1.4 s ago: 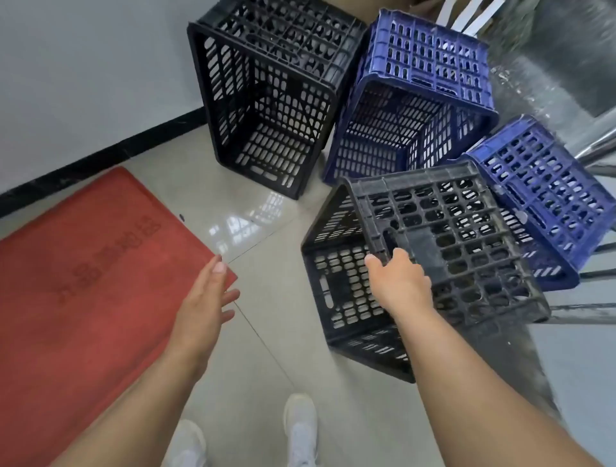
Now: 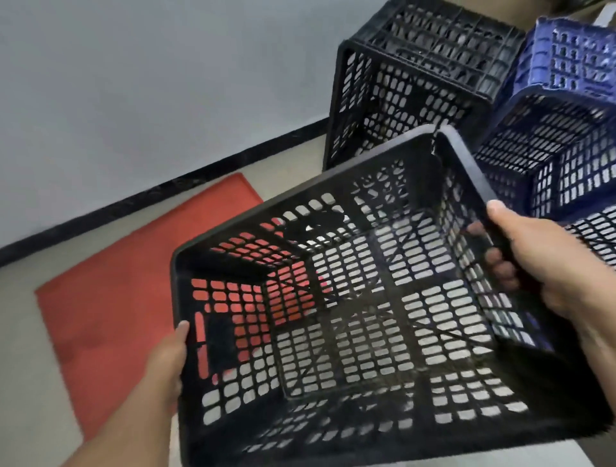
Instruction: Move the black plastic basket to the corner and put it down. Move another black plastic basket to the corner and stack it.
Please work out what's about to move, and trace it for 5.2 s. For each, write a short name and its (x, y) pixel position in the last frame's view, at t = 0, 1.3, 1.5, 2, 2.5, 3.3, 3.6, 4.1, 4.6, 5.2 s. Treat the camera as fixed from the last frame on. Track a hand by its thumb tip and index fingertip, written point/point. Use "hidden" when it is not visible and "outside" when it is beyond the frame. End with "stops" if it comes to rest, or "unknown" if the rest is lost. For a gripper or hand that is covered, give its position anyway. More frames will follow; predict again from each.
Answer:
black plastic basket: (371, 313) outside outside outside outside outside outside outside stops
left hand: (191, 320)/(199, 336) outside outside outside outside outside outside outside outside outside
right hand: (490, 194)/(467, 228) outside outside outside outside outside outside outside outside (3, 267)/(37, 258)

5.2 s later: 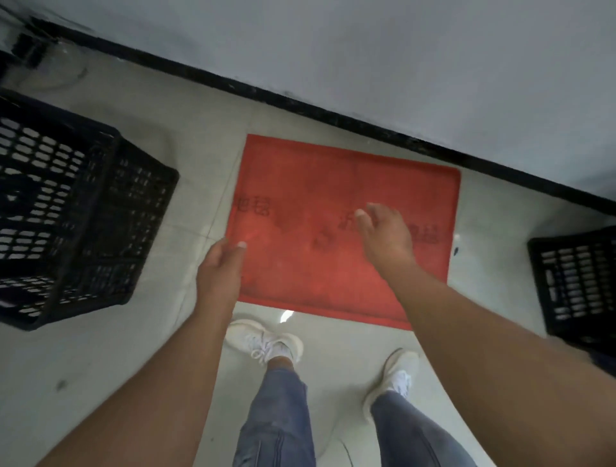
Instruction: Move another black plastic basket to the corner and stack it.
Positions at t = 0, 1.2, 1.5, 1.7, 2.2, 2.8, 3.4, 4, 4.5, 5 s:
black plastic basket: (577, 289) (577, 289) (577, 289) outside outside outside (572, 260) (392, 225) (365, 225) (365, 224)
left hand: (242, 240)/(234, 231) (579, 268)/(561, 252) (589, 291)/(572, 276) (593, 287)/(576, 273) (587, 289)/(569, 277) (547, 270)/(529, 259) (413, 223)/(405, 232) (291, 199)/(296, 206) (264, 197)/(266, 205) (267, 197)/(278, 204)
right hand: (359, 211)/(367, 206) outside outside outside outside outside outside (505, 234)/(494, 237) (470, 232)/(455, 235) (471, 228)/(456, 235)

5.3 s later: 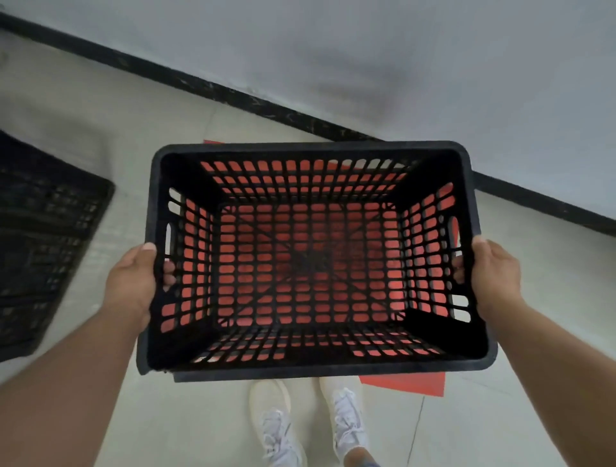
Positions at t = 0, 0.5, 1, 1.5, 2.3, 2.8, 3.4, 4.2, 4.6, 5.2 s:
black plastic basket: (313, 260) (153, 301) outside outside outside outside outside outside outside outside
left hand: (151, 245)/(167, 251) outside unknown
right hand: (478, 241)/(458, 252) (395, 128)/(376, 171) outside outside outside outside outside outside outside outside

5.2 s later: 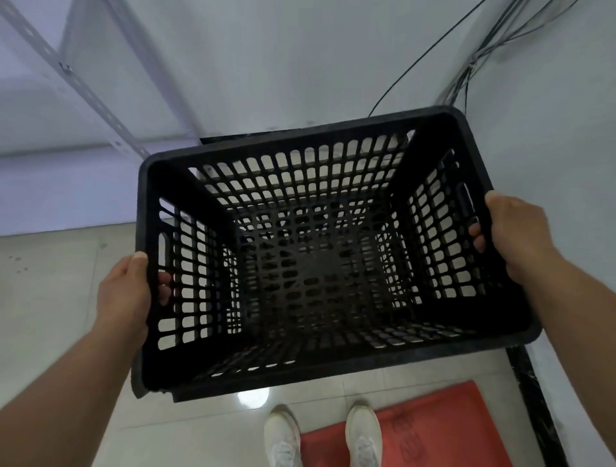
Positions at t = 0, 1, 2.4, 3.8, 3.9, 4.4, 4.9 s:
black plastic basket: (321, 260) (315, 262) (309, 258) (315, 253) (316, 254) (311, 252) (310, 248)
left hand: (144, 252)/(162, 258) (143, 255)/(162, 259) (117, 247)/(141, 252) (135, 241)/(151, 244) (134, 242)/(145, 239) (133, 313)/(128, 311) (147, 307)/(100, 288)
right hand: (489, 195)/(469, 207) (494, 193)/(472, 215) (469, 192)/(453, 204) (476, 188)/(459, 200) (476, 186)/(463, 198) (487, 250)/(493, 264) (468, 253)/(514, 224)

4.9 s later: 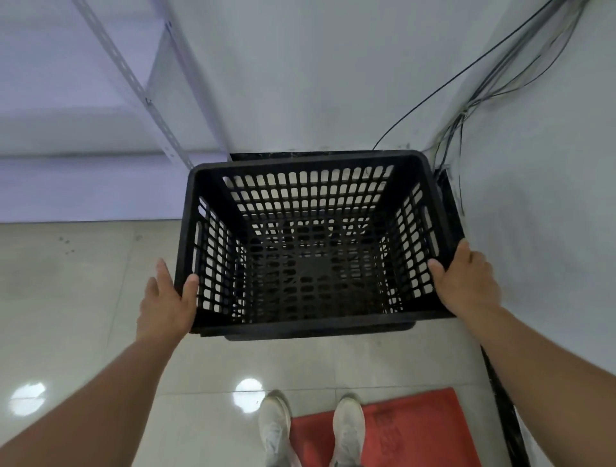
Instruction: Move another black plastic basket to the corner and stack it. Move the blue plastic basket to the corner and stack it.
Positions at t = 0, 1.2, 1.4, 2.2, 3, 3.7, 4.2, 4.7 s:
black plastic basket: (313, 246) (306, 192) stops
left hand: (193, 276)/(160, 261) outside outside unknown
right hand: (431, 260)/(468, 241) outside outside unknown

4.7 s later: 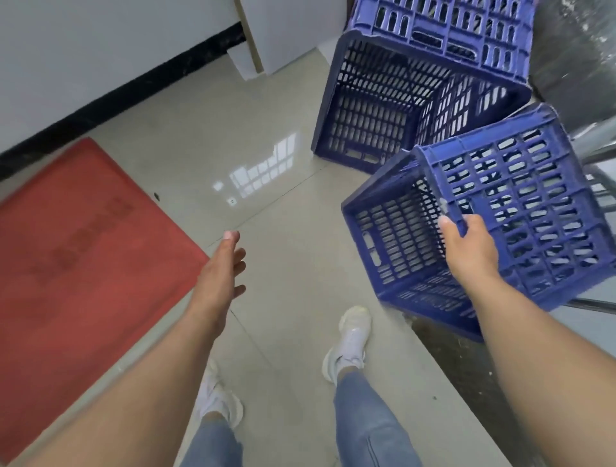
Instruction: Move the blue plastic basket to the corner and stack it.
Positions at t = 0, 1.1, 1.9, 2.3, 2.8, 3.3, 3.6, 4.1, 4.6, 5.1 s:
blue plastic basket: (476, 226) (314, 234) (71, 276) (14, 305) outside (16, 299) (21, 300) outside outside hidden
left hand: (226, 233)/(236, 228) (1, 296)/(38, 282) outside outside outside outside outside outside unknown
right hand: (443, 214)/(452, 230) (222, 213)/(248, 223) outside outside outside (35, 238)/(52, 250) (47, 243)/(54, 253) outside outside unknown

